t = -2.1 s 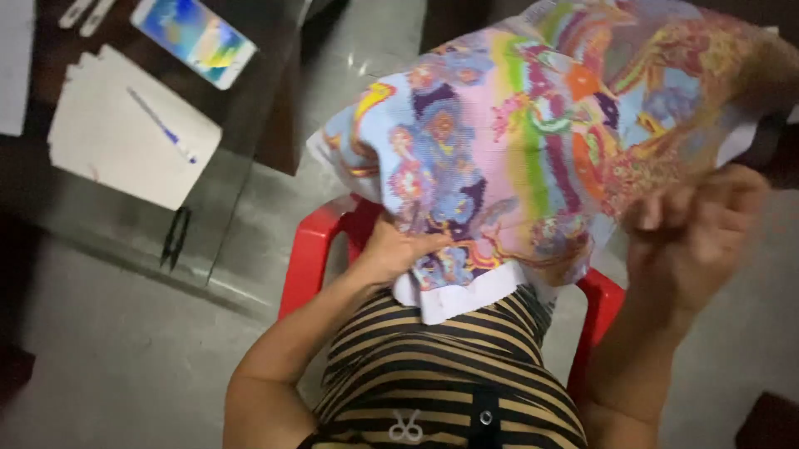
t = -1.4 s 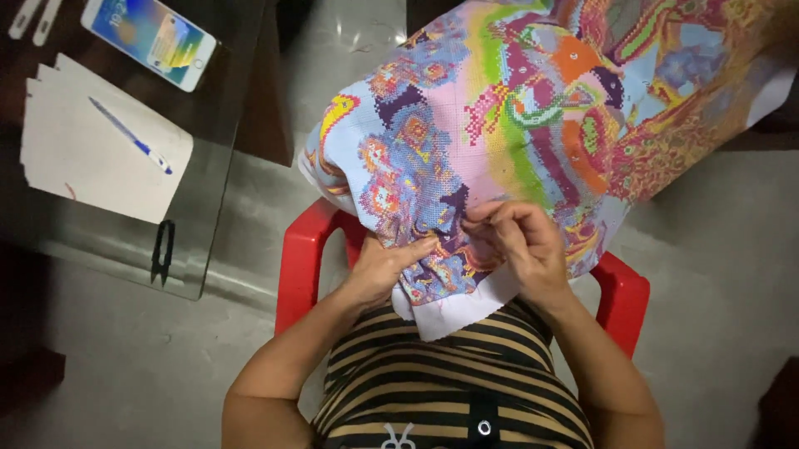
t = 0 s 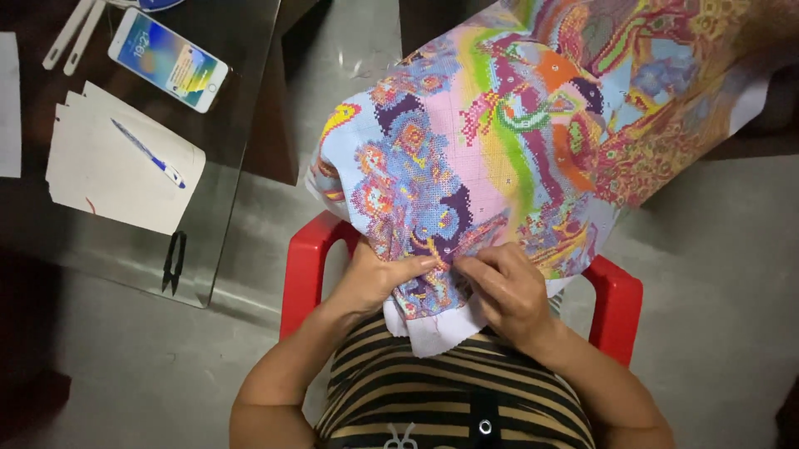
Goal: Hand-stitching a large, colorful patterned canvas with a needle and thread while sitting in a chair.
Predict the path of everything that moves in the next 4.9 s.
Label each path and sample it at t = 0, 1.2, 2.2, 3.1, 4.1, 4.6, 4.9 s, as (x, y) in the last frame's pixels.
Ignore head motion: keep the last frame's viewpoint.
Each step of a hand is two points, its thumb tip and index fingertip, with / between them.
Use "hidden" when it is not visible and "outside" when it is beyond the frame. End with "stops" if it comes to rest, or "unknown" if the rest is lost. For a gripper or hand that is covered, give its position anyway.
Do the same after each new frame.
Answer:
needle with pink thread: (451, 263) (448, 260) (447, 260) (449, 261) (480, 376) (465, 264) (447, 258)
left hand: (440, 269)/(435, 232) (437, 264)/(433, 230) (445, 262)/(446, 241) (446, 262)/(449, 236) (434, 250)/(431, 219) (433, 264)/(428, 225) (434, 267)/(429, 229)
right hand: (468, 273)/(457, 266) (473, 278)/(454, 261) (465, 256)/(448, 255) (456, 260)/(449, 259) (503, 370)/(479, 376) (494, 283)/(476, 281) (466, 267)/(456, 262)

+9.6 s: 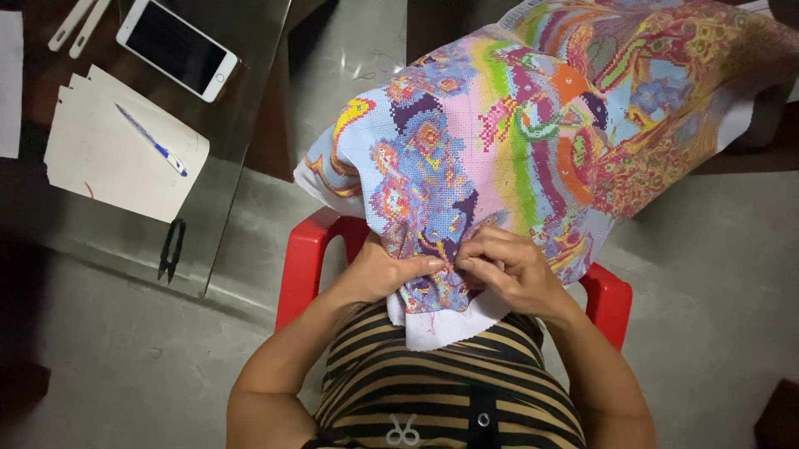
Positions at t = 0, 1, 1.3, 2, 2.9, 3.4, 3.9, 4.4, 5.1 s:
needle with pink thread: (454, 262) (458, 257) (456, 257) (454, 258) (444, 259) (466, 334) (596, 219) (449, 258) (447, 256)
left hand: (447, 265)/(443, 231) (445, 265)/(436, 222) (441, 267)/(433, 222) (445, 265)/(439, 228) (445, 276)/(433, 228) (437, 249)/(428, 205) (435, 252)/(428, 211) (436, 261)/(429, 224) (437, 259)/(431, 225)
right hand: (462, 260)/(452, 261) (473, 260)/(464, 255) (476, 263)/(462, 255) (472, 263)/(458, 257) (448, 273)/(438, 265) (509, 378)/(494, 385) (646, 194)/(667, 197) (462, 270)/(452, 262) (462, 268)/(452, 263)

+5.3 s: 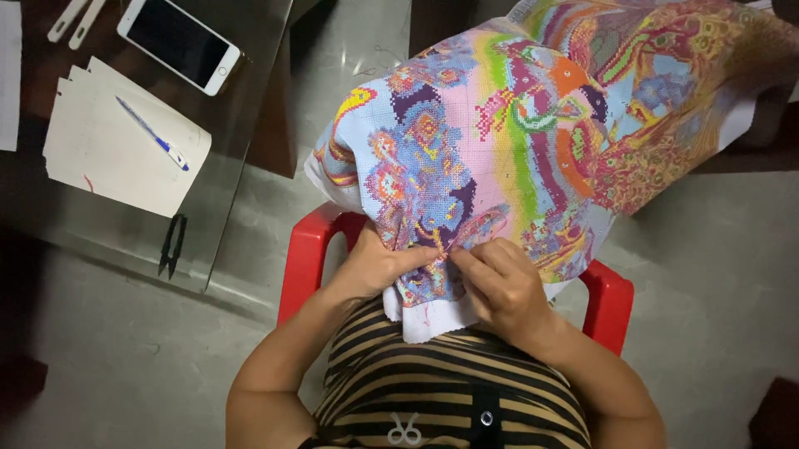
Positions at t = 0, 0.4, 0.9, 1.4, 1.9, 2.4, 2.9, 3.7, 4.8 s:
needle with pink thread: (449, 253) (449, 252) (448, 248) (450, 255) (450, 257) (422, 299) (490, 365) (448, 255) (449, 252)
left hand: (439, 256)/(434, 220) (442, 257)/(435, 222) (438, 258)/(428, 219) (443, 257)/(439, 227) (446, 271)/(444, 226) (436, 265)/(428, 216) (438, 248)/(437, 212) (435, 261)/(425, 222) (440, 264)/(429, 224)
right hand: (462, 268)/(453, 260) (461, 264)/(451, 256) (465, 263)/(455, 255) (465, 254)/(448, 252) (459, 271)/(454, 263) (433, 334)/(428, 324) (542, 433)/(543, 435) (460, 266)/(453, 261) (460, 263)/(453, 259)

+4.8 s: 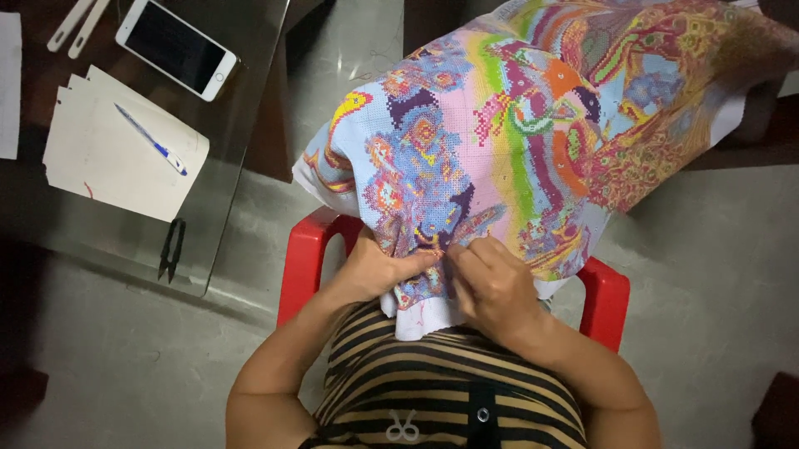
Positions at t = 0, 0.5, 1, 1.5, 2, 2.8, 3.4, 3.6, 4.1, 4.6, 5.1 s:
needle with pink thread: (446, 251) (447, 249) (448, 253) (454, 255) (453, 255) (448, 259) (431, 251) (439, 235) (548, 179) (450, 254) (447, 253)
left hand: (437, 263)/(425, 224) (440, 261)/(429, 224) (438, 257)/(429, 227) (449, 254)/(441, 226) (446, 255)/(437, 233) (444, 265)/(432, 224) (432, 271)/(420, 240) (437, 253)/(427, 217) (434, 251)/(429, 212) (440, 260)/(431, 223) (437, 260)/(430, 226)
right hand: (456, 262)/(449, 258) (452, 256)/(446, 253) (456, 254)/(451, 255) (459, 254)/(455, 257) (459, 255)/(456, 259) (457, 257)/(454, 256) (441, 252)/(439, 250) (470, 214)/(462, 224) (607, 118)/(605, 137) (462, 262)/(455, 257) (461, 259)/(453, 253)

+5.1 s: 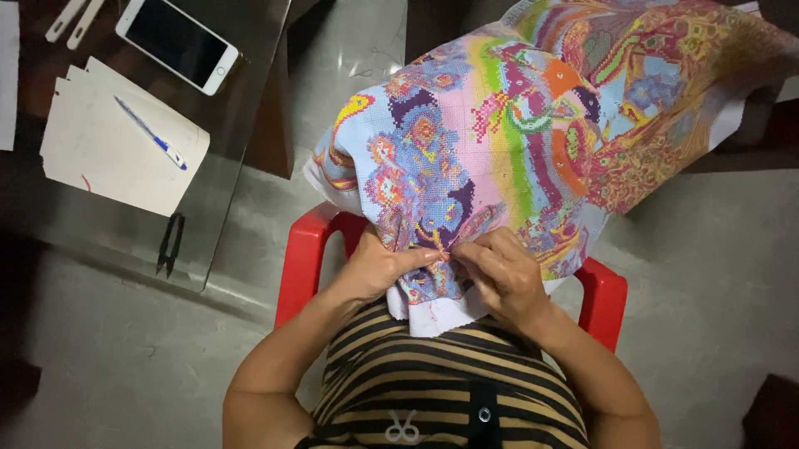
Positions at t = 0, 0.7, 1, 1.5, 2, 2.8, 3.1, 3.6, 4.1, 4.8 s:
needle with pink thread: (449, 253) (448, 255) (448, 253) (449, 255) (423, 282) (458, 260) (448, 254) stops
right hand: (463, 259)/(455, 254) (457, 252)/(451, 252) (455, 250)/(450, 249) (458, 263)/(452, 257) (433, 307)/(429, 300) (480, 273)/(464, 266) (462, 263)/(453, 256) stops

